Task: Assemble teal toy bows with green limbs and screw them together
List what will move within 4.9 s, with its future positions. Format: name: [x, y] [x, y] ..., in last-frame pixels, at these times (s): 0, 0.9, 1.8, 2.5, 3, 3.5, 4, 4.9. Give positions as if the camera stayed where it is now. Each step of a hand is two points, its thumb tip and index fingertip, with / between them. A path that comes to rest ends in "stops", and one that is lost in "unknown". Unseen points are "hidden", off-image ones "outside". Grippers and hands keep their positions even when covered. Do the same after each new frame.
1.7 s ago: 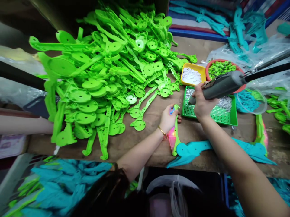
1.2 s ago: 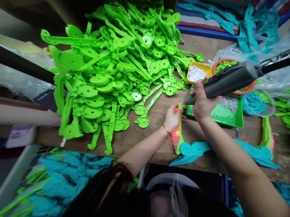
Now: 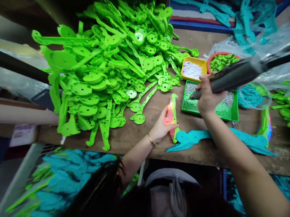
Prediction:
grey electric screwdriver: [232, 75] [250, 80] [254, 99] [235, 130] [235, 80] [231, 81] [240, 137] [267, 87]
teal toy bow with green limbs: [217, 134] [217, 133] [218, 132] [216, 136] [217, 131] [219, 130] [220, 136] [221, 130]
left hand: [181, 125]/[171, 106] [178, 120]/[172, 118] [184, 127]/[173, 115] [183, 128]/[173, 114] [180, 130]/[176, 123] [180, 130]/[176, 124] [178, 125]/[177, 125] [180, 133]/[173, 120]
right hand: [204, 76]/[210, 75] [208, 84]/[218, 73] [219, 96]/[227, 90] [182, 132]/[193, 120] [209, 80]/[213, 76] [205, 82]/[209, 81] [193, 136]/[203, 122] [222, 90]/[234, 84]

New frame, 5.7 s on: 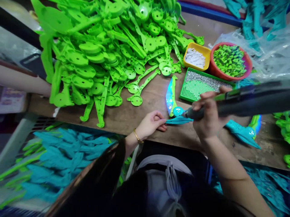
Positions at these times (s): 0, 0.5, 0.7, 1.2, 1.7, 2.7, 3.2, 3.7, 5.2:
grey electric screwdriver: [247, 101] [220, 124] [213, 123] [240, 74] [254, 73] [254, 81] [245, 82] [244, 82] [279, 86]
teal toy bow with green limbs: [214, 120] [211, 124] [211, 123] [216, 120] [218, 120] [208, 120] [207, 119] [208, 119] [205, 116]
left hand: [170, 121]/[162, 119] [169, 120]/[161, 119] [169, 121]/[161, 118] [167, 122]/[161, 123] [187, 118]/[183, 114] [190, 122]/[187, 110] [190, 119]/[186, 115] [193, 122]/[189, 114] [189, 118]/[186, 111]
right hand: [209, 99]/[222, 88] [175, 122]/[178, 110] [171, 125]/[182, 111] [217, 68]/[217, 72] [224, 70]/[228, 70] [227, 76]/[234, 74] [218, 79]/[225, 76] [219, 78]/[224, 76] [232, 84]/[240, 81]

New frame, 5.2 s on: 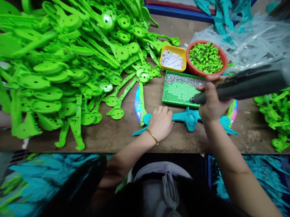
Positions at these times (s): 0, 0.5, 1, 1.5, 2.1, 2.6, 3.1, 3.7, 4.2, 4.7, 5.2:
grey electric screwdriver: [245, 84] [222, 84] [238, 98] [238, 83] [258, 91] [253, 130] [251, 86] [235, 89] [258, 107] [260, 89] [236, 86]
teal toy bow with green limbs: [191, 118] [190, 119] [190, 120] [191, 118] [191, 118] [191, 119] [185, 120] [187, 119] stops
left hand: [176, 123]/[172, 116] [184, 122]/[181, 115] [184, 122]/[184, 113] [192, 133]/[186, 111] [191, 134]/[185, 111] [191, 132]/[185, 111] [189, 137]/[183, 110] [191, 124]/[187, 114] [191, 125]/[189, 113] [190, 124]/[186, 114] [190, 124]/[185, 114]
right hand: [204, 87]/[212, 83] [196, 82]/[204, 79] [202, 101]/[211, 94] [212, 79]/[217, 79] [230, 90]/[239, 84] [212, 126]/[225, 117] [219, 85]/[228, 81] [208, 87]/[216, 83] [216, 107]/[228, 99] [227, 88]/[240, 81] [206, 87]/[210, 85]

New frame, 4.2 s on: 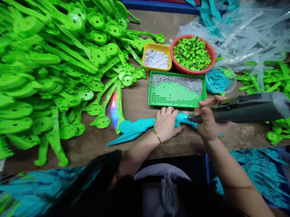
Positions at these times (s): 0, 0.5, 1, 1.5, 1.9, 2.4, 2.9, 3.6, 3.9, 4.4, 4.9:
grey electric screwdriver: [245, 108] [246, 87] [222, 83] [246, 110] [232, 111] [226, 87] [224, 87] [242, 111] [261, 94] [233, 86] [225, 88]
teal toy bow with green limbs: [177, 119] [176, 119] [177, 120] [176, 119] [176, 119] [177, 119] [176, 119] [177, 119] [171, 121] stops
left hand: [182, 127]/[179, 114] [181, 126]/[176, 115] [181, 126]/[175, 115] [182, 126]/[178, 114] [181, 126]/[177, 115] [181, 126]/[176, 115] [181, 126]/[177, 114] [181, 126]/[178, 113] [177, 127]/[173, 115] [173, 126]/[170, 115] [174, 127]/[170, 116]
right hand: [201, 109]/[213, 100] [211, 87]/[225, 78] [190, 86]/[195, 83] [205, 110]/[217, 100] [190, 113]/[201, 103] [197, 84]/[206, 79] [195, 87]/[204, 83] [200, 112]/[210, 102] [213, 95]/[225, 85] [204, 87]/[215, 79] [195, 88]/[201, 85]

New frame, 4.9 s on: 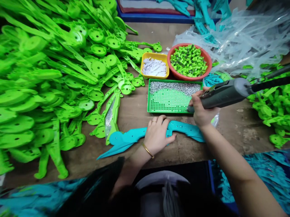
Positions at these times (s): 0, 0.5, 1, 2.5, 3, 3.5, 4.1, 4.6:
grey electric screwdriver: [222, 95] [263, 100] [250, 134] [233, 89] [278, 103] [266, 124] [236, 82] [229, 86]
teal toy bow with green limbs: [169, 128] [168, 127] [167, 127] [162, 131] stops
left hand: [174, 134]/[170, 122] [175, 133]/[171, 122] [174, 133]/[170, 120] [198, 141]/[193, 122] [201, 140]/[196, 120] [198, 138]/[195, 121] stops
right hand: [192, 96]/[199, 92] [217, 101]/[230, 92] [206, 132]/[223, 119] [206, 89]/[208, 87] [243, 101]/[255, 90] [218, 120]/[229, 110] [209, 83]/[212, 81] [201, 89]/[201, 89]

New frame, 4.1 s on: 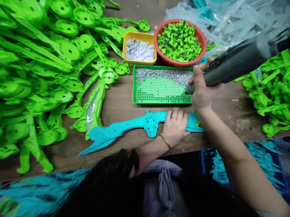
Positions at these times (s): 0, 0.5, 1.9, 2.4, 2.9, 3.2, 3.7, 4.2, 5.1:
grey electric screwdriver: [231, 63] [222, 70] [225, 69] outside [284, 139] [277, 130] [232, 68] [232, 68] hidden
left hand: [189, 131]/[186, 112] [189, 131]/[186, 112] [190, 131]/[189, 112] [191, 130]/[190, 110] [195, 130]/[190, 111] [193, 130]/[190, 113] [189, 136]/[193, 140] [187, 138]/[186, 141] [192, 124]/[196, 134]
right hand: [199, 66]/[204, 64] [189, 73]/[190, 75] [195, 70]/[198, 71] [246, 141]/[268, 131] unknown

